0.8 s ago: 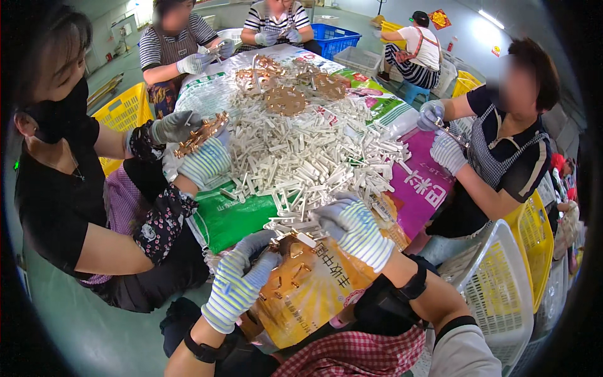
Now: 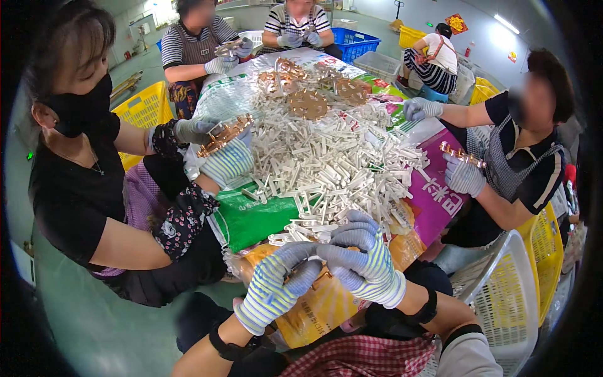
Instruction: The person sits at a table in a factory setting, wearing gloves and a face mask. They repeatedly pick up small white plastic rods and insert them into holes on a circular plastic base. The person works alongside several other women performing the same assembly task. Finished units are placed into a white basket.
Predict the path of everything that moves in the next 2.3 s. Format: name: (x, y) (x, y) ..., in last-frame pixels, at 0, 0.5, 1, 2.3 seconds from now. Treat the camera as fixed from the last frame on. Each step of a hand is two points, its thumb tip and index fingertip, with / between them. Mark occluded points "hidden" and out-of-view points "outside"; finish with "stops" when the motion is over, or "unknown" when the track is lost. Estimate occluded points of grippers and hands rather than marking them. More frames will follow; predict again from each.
copper-colored circular plastic base: (318, 268) (313, 263) (310, 265) (305, 260)
small white plastic rod: hidden (328, 257) (319, 262) (317, 240)
left hand: (317, 270)/(317, 251) (307, 259)/(307, 237) (307, 265)/(315, 245) (297, 255)/(290, 233)
right hand: (330, 269)/(321, 251) (329, 263)/(335, 251) (324, 273)/(324, 260) (330, 236)/(328, 223)

